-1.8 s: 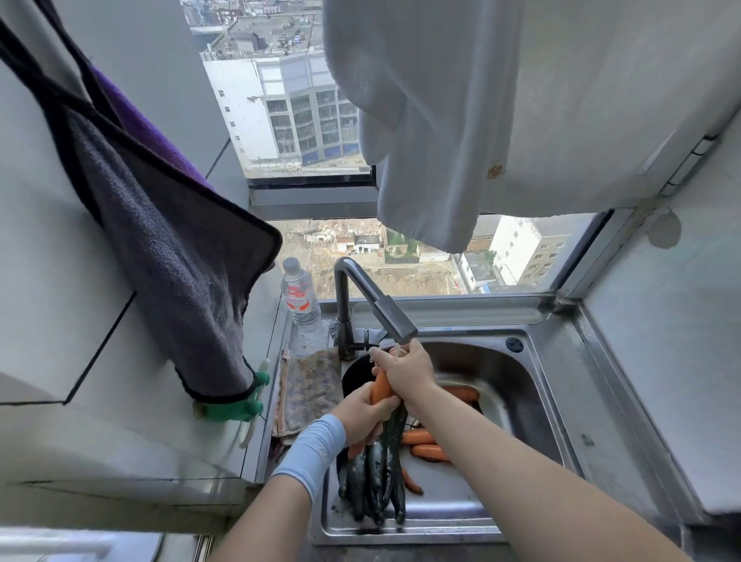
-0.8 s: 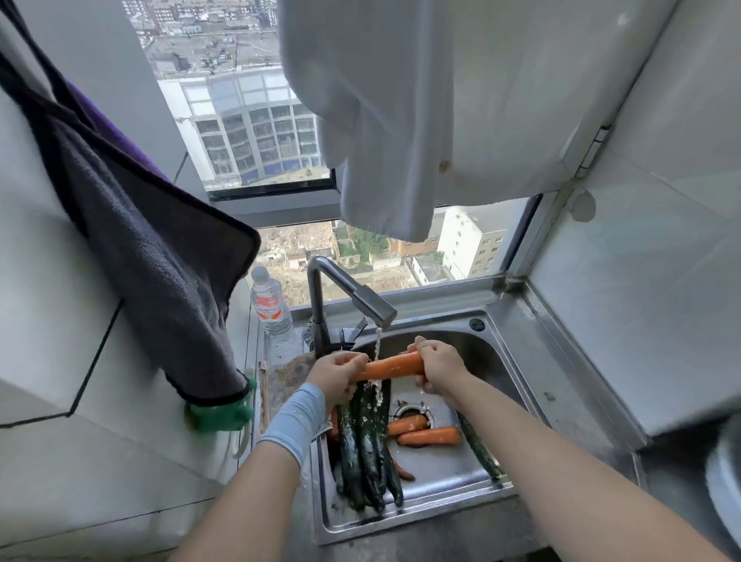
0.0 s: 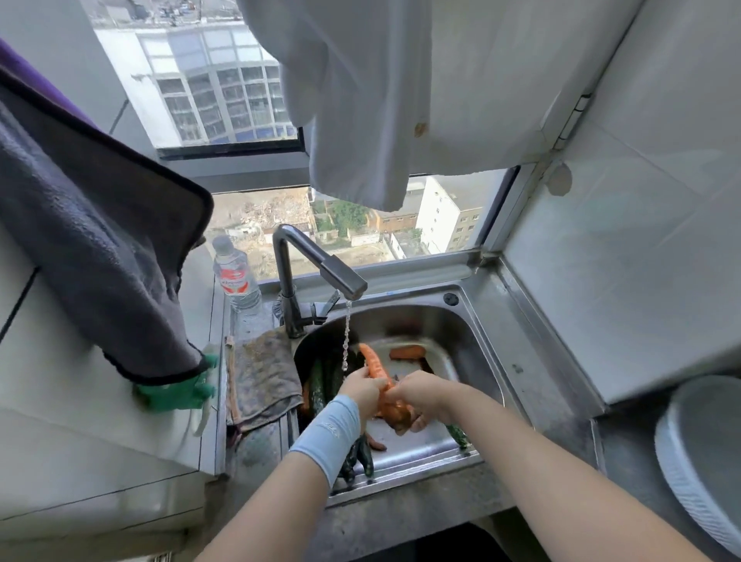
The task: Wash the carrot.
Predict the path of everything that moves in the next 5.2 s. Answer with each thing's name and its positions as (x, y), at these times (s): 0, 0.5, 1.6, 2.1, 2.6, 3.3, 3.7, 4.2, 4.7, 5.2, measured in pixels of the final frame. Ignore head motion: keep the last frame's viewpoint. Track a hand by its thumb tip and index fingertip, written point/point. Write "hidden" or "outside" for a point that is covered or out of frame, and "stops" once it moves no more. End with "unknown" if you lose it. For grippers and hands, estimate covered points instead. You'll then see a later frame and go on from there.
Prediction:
long tapered carrot: (381, 382) (409, 406) (402, 448) stops
slender carrot: (402, 410) (402, 410) (388, 388) (375, 363) (345, 349) (335, 347) (393, 380) (407, 427) (399, 432) (399, 432)
thick medium carrot: (378, 398) (378, 398) (378, 398) (378, 398) (378, 398) (378, 398) (378, 398) (378, 398) (377, 404) (385, 367)
left hand: (384, 385)/(391, 377) (413, 395)/(413, 397) (396, 406)/(383, 408) (368, 373)/(383, 382) (341, 342)/(360, 364) (333, 346)/(350, 372) (390, 391)/(399, 394) (399, 415)/(392, 408) (386, 403)/(381, 403) (380, 372)/(391, 372)
right hand: (380, 399)/(388, 407) (434, 407)/(426, 404) (400, 391)/(385, 385) (369, 356)/(370, 362) (334, 315)/(327, 346) (325, 334)/(321, 354) (401, 388)/(385, 370) (409, 411)/(408, 416) (390, 398)/(383, 392) (387, 351)/(394, 382)

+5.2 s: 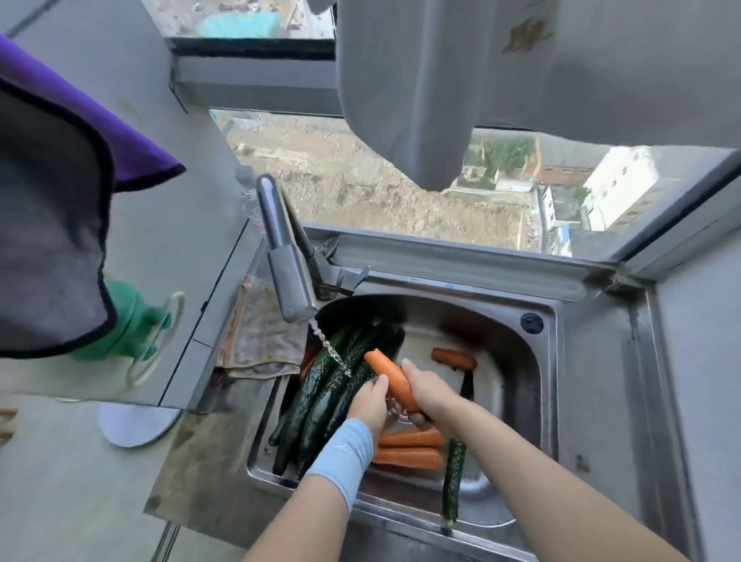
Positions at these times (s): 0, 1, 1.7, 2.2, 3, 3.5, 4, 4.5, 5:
thick medium carrot: (393, 378) (314, 327) (327, 344) (338, 351) (339, 342) (313, 346) (306, 368) (332, 352) (342, 336)
left hand: (385, 380)/(398, 386) (327, 325)/(348, 330) (330, 326)/(351, 351) (323, 354)/(341, 339) (324, 350)/(333, 337) (310, 355)/(321, 344) (308, 363)/(317, 364) (320, 324)/(325, 362) (335, 332)/(340, 351)
right hand: (405, 359)/(397, 399) (338, 325)/(345, 359) (351, 328)/(343, 349) (338, 313)/(350, 329) (368, 345)/(374, 335) (344, 322)/(336, 320) (343, 325)/(332, 331) (375, 321)/(351, 332) (368, 321)/(360, 336)

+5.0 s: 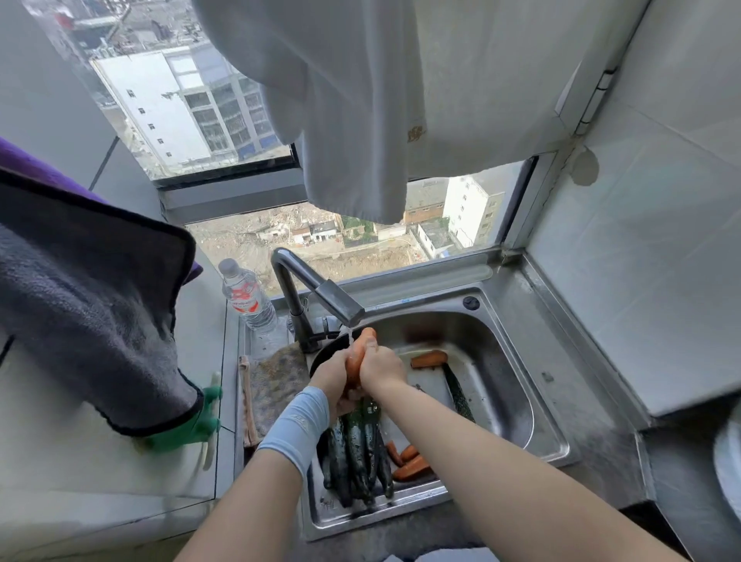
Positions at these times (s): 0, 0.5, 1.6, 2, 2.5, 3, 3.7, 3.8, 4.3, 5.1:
thick medium carrot: (359, 355) (356, 359) (366, 354) (356, 367) (358, 368) (344, 368) (401, 390) (414, 394) (430, 392) (433, 392)
short stubby carrot: (430, 359) (430, 359) (430, 359) (430, 359) (430, 359) (430, 359) (430, 359) (430, 359) (430, 359) (406, 374)
left hand: (355, 352)/(363, 365) (340, 349)/(363, 379) (362, 347)/(366, 375) (352, 353)/(360, 384) (344, 360)/(357, 376) (337, 355)/(347, 368) (405, 389)/(411, 400) (422, 393)/(428, 404) (418, 382)/(419, 389) (410, 383)/(419, 386)
right hand: (373, 335)/(367, 356) (361, 353)/(353, 360) (354, 333)/(367, 341) (377, 353)/(381, 356) (352, 340)/(353, 349) (365, 325)/(357, 331) (398, 380)/(399, 367) (409, 389)/(407, 374) (430, 375)/(428, 374) (408, 376)/(400, 377)

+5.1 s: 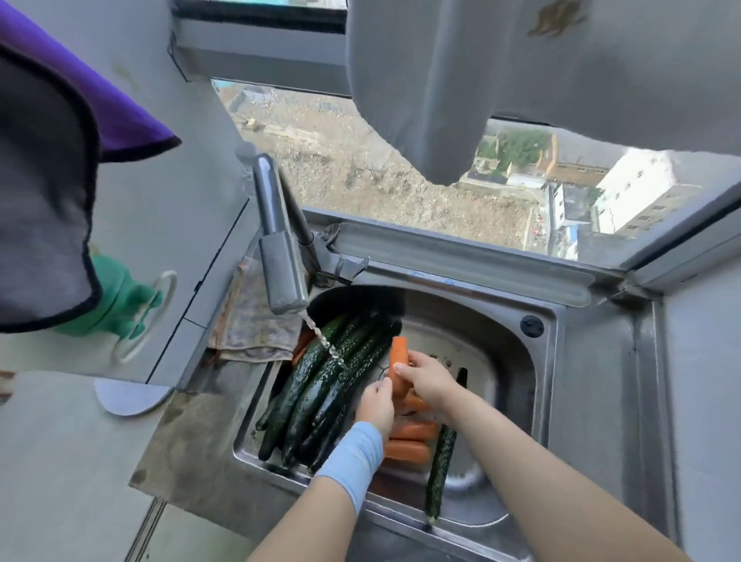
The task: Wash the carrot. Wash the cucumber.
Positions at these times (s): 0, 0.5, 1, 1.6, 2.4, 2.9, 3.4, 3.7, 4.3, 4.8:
short stubby carrot: (398, 365) (330, 340) (338, 321) (362, 314) (361, 332) (367, 371) (411, 396) stops
dark green cucumber: (445, 446) (445, 446) (445, 446) (445, 446) (445, 446) (445, 446) (441, 442) (433, 440) (306, 409) (270, 345)
left hand: (395, 378)/(405, 385) (300, 347)/(319, 356) (315, 319)/(319, 350) (321, 300)/(337, 329) (325, 347)/(338, 375) (336, 377)/(325, 413) (397, 423)/(400, 431) (395, 435)/(409, 435) (338, 364)/(362, 357) (293, 358)/(319, 337)
right hand: (399, 369)/(392, 363) (321, 323)/(322, 333) (323, 307)/(324, 312) (340, 302)/(346, 307) (337, 323)/(329, 332) (348, 360)/(340, 379) (433, 455)/(451, 444) (419, 454)/(412, 454) (326, 367)/(318, 378) (295, 324)/(327, 319)

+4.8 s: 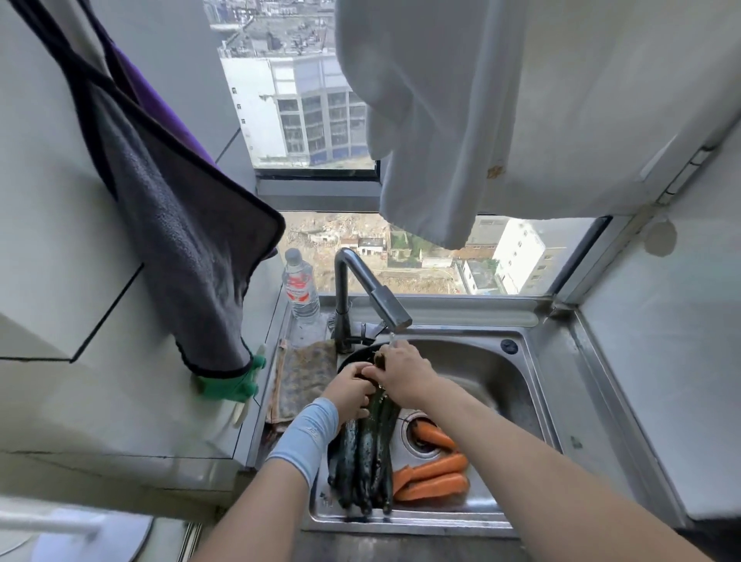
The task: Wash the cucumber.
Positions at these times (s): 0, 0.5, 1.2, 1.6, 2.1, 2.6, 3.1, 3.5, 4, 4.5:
dark green cucumber: (381, 363) (386, 363) (402, 374) (399, 369) (412, 381) (404, 382) (414, 375) (384, 375) (371, 401) (389, 380)
left hand: (369, 393)/(383, 373) (384, 355)/(383, 353) (389, 382)/(406, 370) (373, 350)/(375, 352) (396, 362)/(398, 355) (390, 367)/(374, 390) (383, 394)/(371, 396) (373, 380)/(375, 408) (375, 409)/(373, 426) (367, 406)/(366, 394)
right hand: (365, 366)/(381, 361) (378, 371)/(385, 357) (409, 391)/(407, 373) (385, 385)/(389, 380) (425, 399)/(410, 398) (405, 402)/(402, 386) (396, 390)/(390, 375) (402, 373)/(397, 384) (398, 353)/(372, 378) (412, 367)/(432, 373)

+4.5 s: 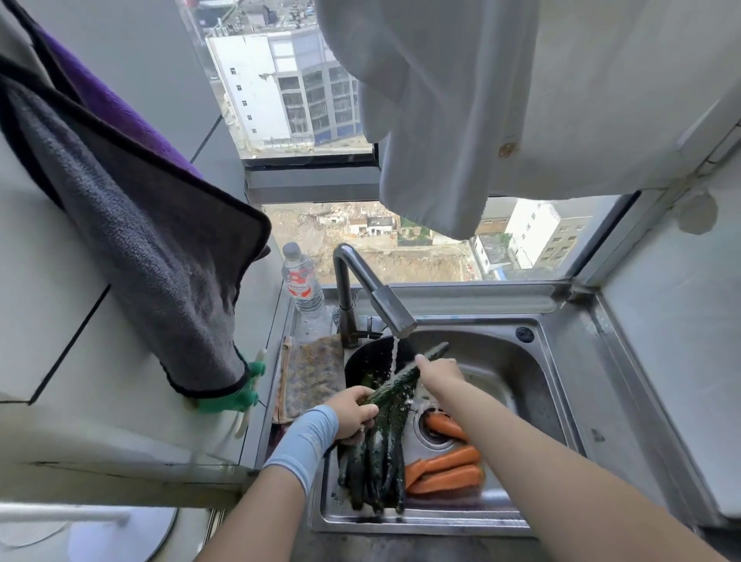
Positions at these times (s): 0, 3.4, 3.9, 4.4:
dark green cucumber: (397, 381) (409, 387) (407, 394) (406, 396)
left hand: (375, 407)/(374, 393) (387, 376)/(417, 389) unknown

